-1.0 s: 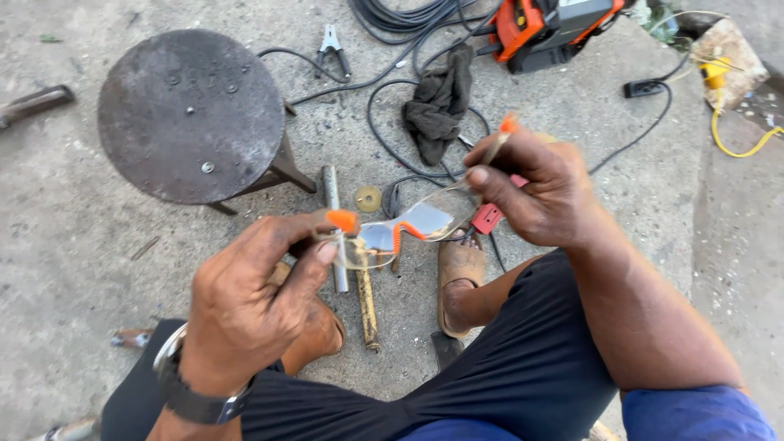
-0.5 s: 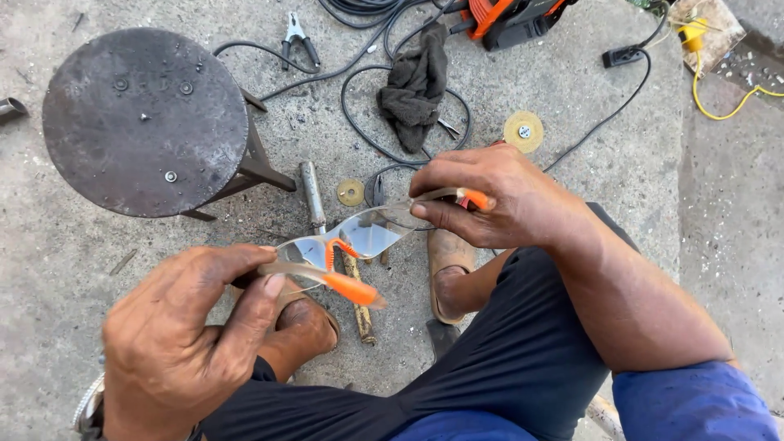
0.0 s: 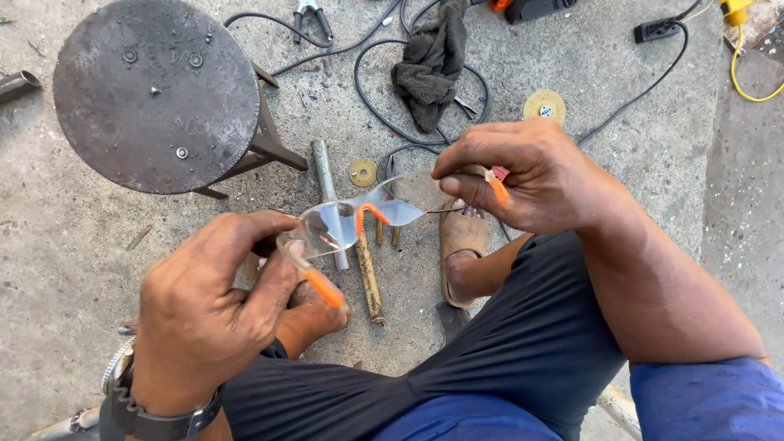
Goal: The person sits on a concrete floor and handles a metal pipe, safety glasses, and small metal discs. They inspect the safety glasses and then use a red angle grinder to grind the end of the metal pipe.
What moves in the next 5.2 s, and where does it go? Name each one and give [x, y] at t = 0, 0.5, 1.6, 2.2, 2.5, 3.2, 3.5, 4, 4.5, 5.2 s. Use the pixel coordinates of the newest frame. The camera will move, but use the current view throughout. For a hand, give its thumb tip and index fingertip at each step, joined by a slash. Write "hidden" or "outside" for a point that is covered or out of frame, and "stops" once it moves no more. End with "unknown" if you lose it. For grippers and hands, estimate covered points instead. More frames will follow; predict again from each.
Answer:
red angle grinder: [501, 173] [501, 173] [501, 173] [501, 173] [501, 173] [501, 173] [501, 173] [501, 173] [501, 173] [506, 154]
right hand: [443, 186]/[437, 178] [465, 168]/[463, 155] unknown

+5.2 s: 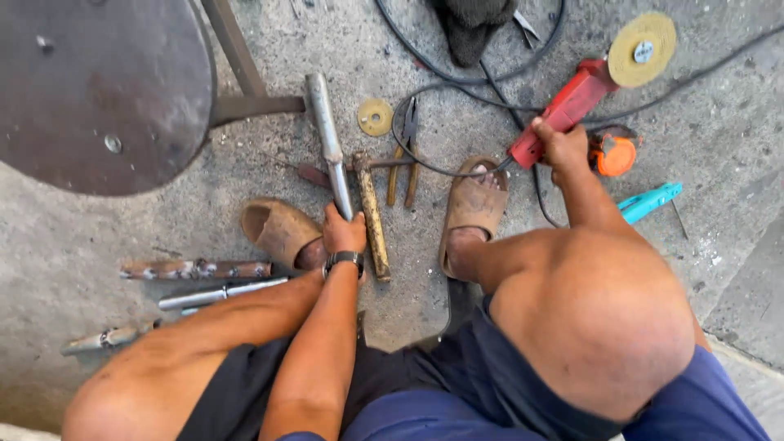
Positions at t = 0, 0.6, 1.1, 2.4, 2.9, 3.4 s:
silver welded metal pipe: [333, 157] [353, 163] [172, 171] [186, 172] [302, 258] [363, 263]
red angle grinder: [576, 100] [674, 88] hidden [534, 216] [525, 234] [576, 183]
left hand: [363, 214]/[338, 203] [384, 243]/[373, 226] [200, 271]/[155, 225] [203, 230]/[179, 207] [308, 346]/[335, 311] [337, 327]/[312, 318]
right hand: [538, 116]/[560, 120] [636, 127]/[638, 113] unknown

